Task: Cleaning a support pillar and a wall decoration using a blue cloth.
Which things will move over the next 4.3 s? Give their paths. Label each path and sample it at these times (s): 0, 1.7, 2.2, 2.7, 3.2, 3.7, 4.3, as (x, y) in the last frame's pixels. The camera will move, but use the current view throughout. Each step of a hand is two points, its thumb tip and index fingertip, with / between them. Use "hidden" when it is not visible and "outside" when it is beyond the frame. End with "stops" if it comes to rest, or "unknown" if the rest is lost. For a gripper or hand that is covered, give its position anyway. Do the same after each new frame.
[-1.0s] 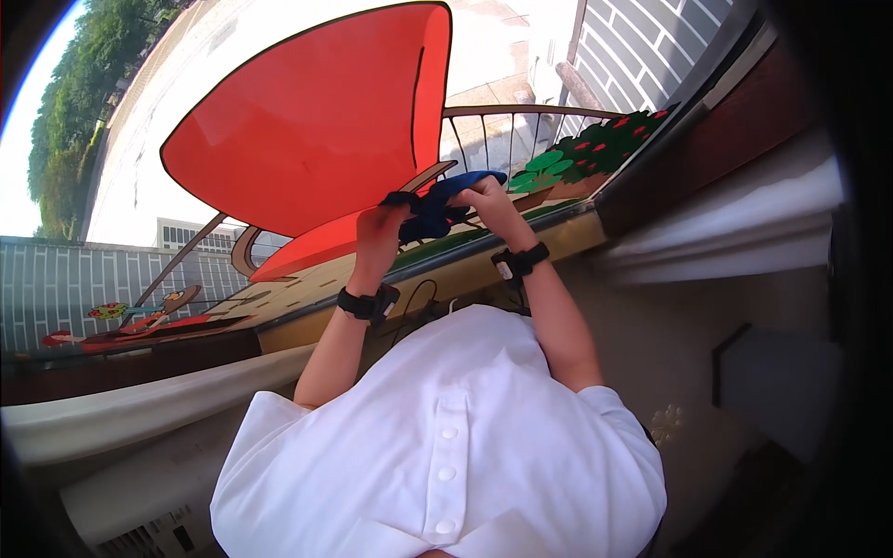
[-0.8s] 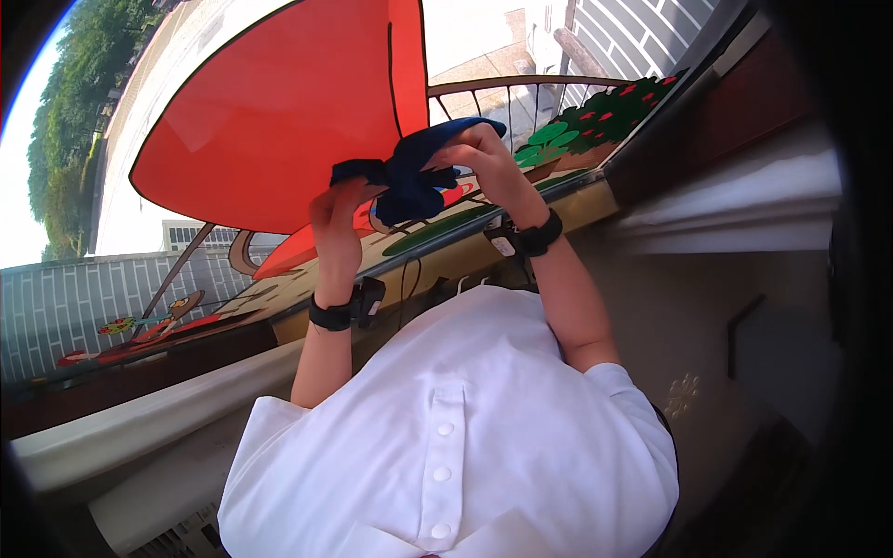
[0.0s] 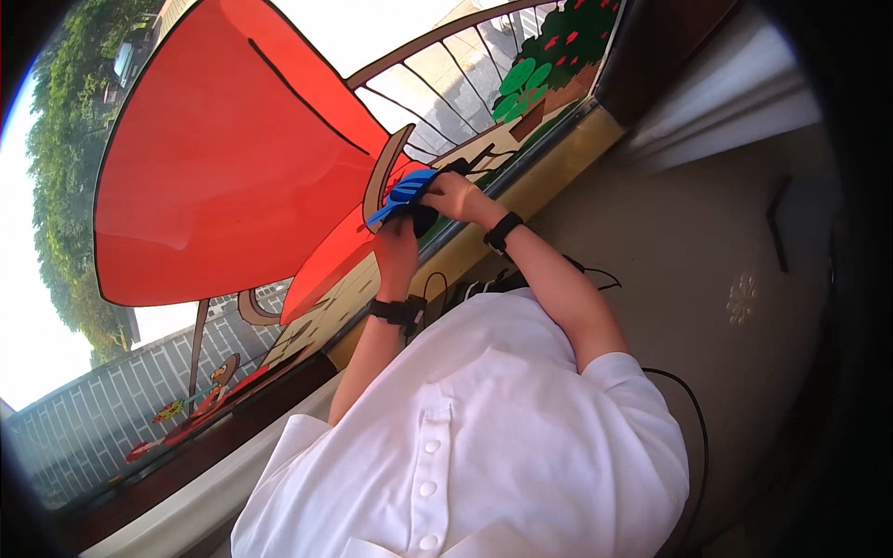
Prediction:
blue cloth: (416, 199) hidden hidden hidden (326, 164) (353, 203) (277, 266)

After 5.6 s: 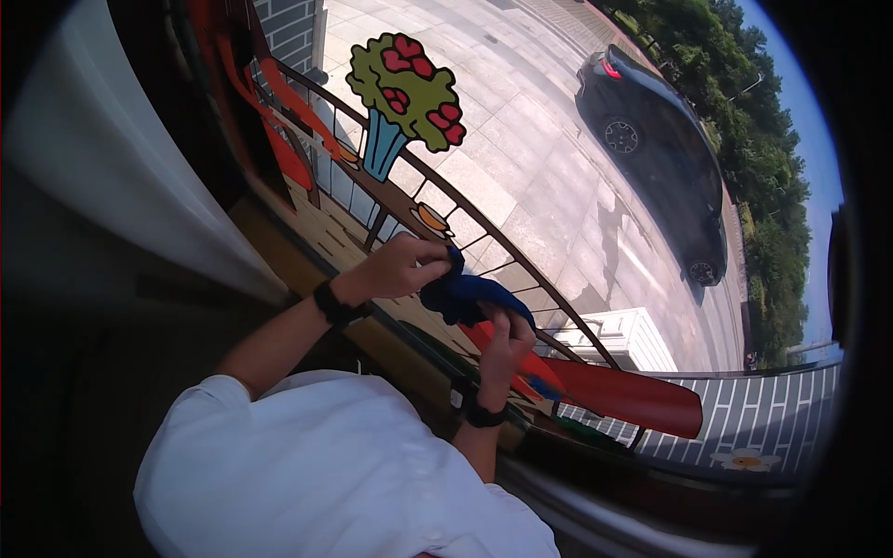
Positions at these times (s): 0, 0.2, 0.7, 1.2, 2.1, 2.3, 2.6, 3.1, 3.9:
blue cloth: (467, 294) (512, 300) (443, 203) (306, 134) (434, 372) (477, 434) (481, 452) (500, 500) outside
left hand: (439, 266)/(444, 263) (482, 263)/(493, 258) (392, 149)/(408, 154) (281, 113)/(288, 119) (417, 379)/(431, 374) (448, 442)/(471, 446) (453, 456)/(474, 462) (492, 496)/(500, 503) outside
right hand: (498, 308)/(489, 297) (569, 332)/(554, 320) (518, 221)/(505, 229) (296, 129)/(304, 129) (417, 386)/(433, 380) (450, 438)/(471, 439) (471, 451)/(493, 460) (485, 498)/(506, 513) outside

